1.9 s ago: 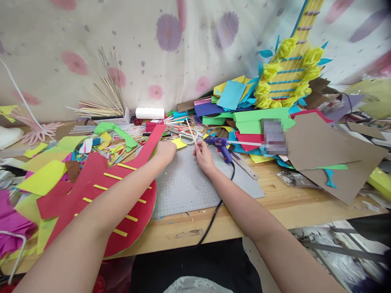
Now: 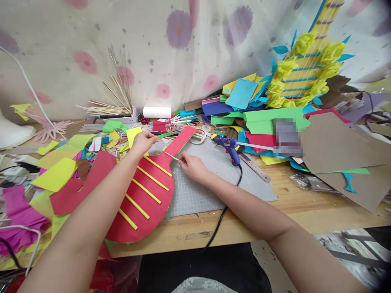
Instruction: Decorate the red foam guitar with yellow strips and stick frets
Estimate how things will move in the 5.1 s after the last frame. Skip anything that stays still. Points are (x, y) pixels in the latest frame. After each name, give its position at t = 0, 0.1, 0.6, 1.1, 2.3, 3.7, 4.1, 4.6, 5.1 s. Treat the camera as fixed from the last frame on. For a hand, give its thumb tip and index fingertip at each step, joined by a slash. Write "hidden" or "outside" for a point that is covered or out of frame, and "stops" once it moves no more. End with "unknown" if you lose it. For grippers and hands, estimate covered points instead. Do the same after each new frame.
long wooden stick: (176, 159) (175, 158) (191, 138) (182, 152) (179, 159) (178, 160) (178, 160) (178, 160) (186, 157)
left hand: (160, 138)/(158, 140) (158, 139)/(156, 142) (169, 137)/(171, 135) (172, 155)/(169, 158) (160, 151)/(156, 153) (158, 150)/(154, 152) (161, 147)/(155, 152) (160, 145)/(155, 152) (168, 154)/(169, 153)
right hand: (179, 161)/(179, 162) (177, 160)/(178, 162) (189, 133)/(188, 139) (183, 150)/(186, 153) (171, 156)/(178, 157) (168, 157)/(173, 157) (167, 157)/(174, 158) (167, 157)/(174, 158) (170, 154)/(179, 156)

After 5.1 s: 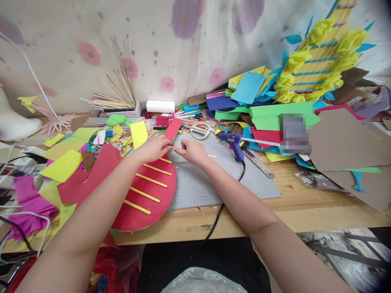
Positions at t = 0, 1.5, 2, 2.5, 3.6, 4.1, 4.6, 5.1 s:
red foam guitar with yellow strips: (152, 177) (152, 177) (129, 165) stops
long wooden stick: (189, 151) (195, 124) (173, 123) (189, 124) (197, 127) stops
white-handled scissors: (199, 129) hidden (206, 147) (202, 153) (198, 155) stops
left hand: (171, 148)/(172, 148) (196, 147)/(196, 151) (172, 143)/(175, 145) (185, 145)/(184, 150) (188, 149)/(188, 153) (187, 148)/(186, 152) (187, 150)/(190, 153) (185, 150)/(188, 153)

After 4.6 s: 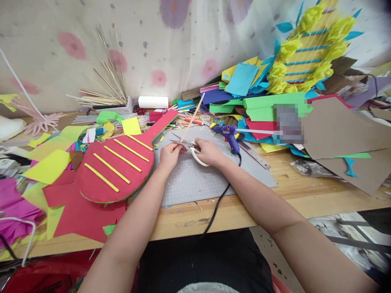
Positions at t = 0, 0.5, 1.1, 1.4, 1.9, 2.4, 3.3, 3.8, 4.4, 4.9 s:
long wooden stick: (192, 120) (191, 121) (191, 122) (192, 121) (191, 122) (194, 122) (192, 121) (192, 121) (190, 120) (173, 120)
left hand: (181, 145)/(185, 147) (180, 145)/(183, 148) (181, 147)/(184, 152) (179, 146)/(182, 149) (181, 147)/(185, 153) (182, 147)/(185, 153) (179, 146)/(182, 147) (180, 148)/(183, 153) (180, 148)/(185, 154) (173, 142)/(177, 143)

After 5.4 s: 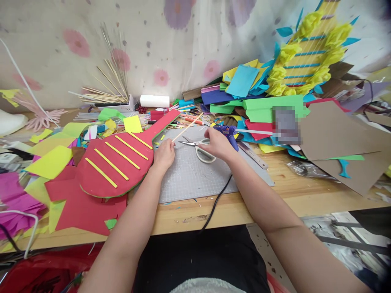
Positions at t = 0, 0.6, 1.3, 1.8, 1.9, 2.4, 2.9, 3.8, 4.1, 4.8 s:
long wooden stick: (186, 128) (183, 145) (180, 141) (183, 163) stops
white-handled scissors: (199, 147) (206, 144) (206, 144) (199, 146) (199, 146) (194, 141) (189, 148) (189, 148) (189, 148) (201, 140)
right hand: (199, 145)/(201, 137) (182, 145)/(186, 145) (183, 143)/(178, 140) (203, 148)/(207, 143) (201, 150)/(205, 144) (192, 147)/(197, 142) (185, 158)/(192, 151) (187, 154)/(193, 152) (187, 153)/(194, 153) (204, 146)/(207, 140)

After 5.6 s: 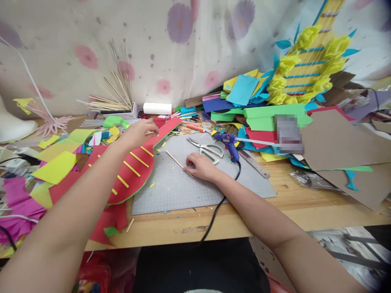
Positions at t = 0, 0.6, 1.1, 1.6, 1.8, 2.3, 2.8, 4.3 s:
long wooden stick: (176, 160) (176, 160) (175, 163) (180, 141) (180, 150) (191, 150) (187, 148) (187, 148)
short wooden stick piece: (160, 145) (152, 141) stops
white-handled scissors: (205, 149) (205, 149) (205, 149) (205, 149) (205, 149) (205, 149) (201, 150) (198, 154)
left hand: (158, 135)/(159, 137) (151, 141)/(153, 143) (147, 138)/(153, 136) (171, 129)/(167, 132) (182, 127)/(184, 131) (193, 148)/(195, 151) (190, 146)/(192, 148) (188, 147)/(191, 149)
right hand: (185, 169)/(187, 165) (185, 169)/(187, 165) (187, 170)/(186, 169) (186, 157)/(186, 158) (188, 156)/(190, 158) (209, 154)/(212, 151) (195, 162)/(203, 154) (194, 158)/(199, 157)

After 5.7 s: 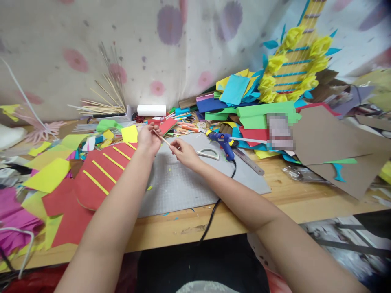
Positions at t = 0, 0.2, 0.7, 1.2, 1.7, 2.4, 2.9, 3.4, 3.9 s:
long wooden stick: (163, 139) (159, 139) (156, 141) (156, 141) (156, 141) (156, 140) (160, 139) (180, 143) (177, 139)
left hand: (155, 126)/(151, 125) (137, 118)/(139, 116) (141, 129)/(144, 129) (142, 124)/(145, 133) (142, 123)/(145, 132) (145, 124)/(145, 132) (157, 138)/(157, 136) (182, 141)/(187, 140) (181, 139)/(185, 142)
right hand: (169, 147)/(169, 148) (165, 142)/(168, 146) (160, 145)/(159, 145) (157, 141)/(161, 141) (156, 141)/(160, 141) (156, 140)/(160, 141) (159, 141)/(164, 142) (179, 140)/(182, 147) (178, 140)/(176, 144)

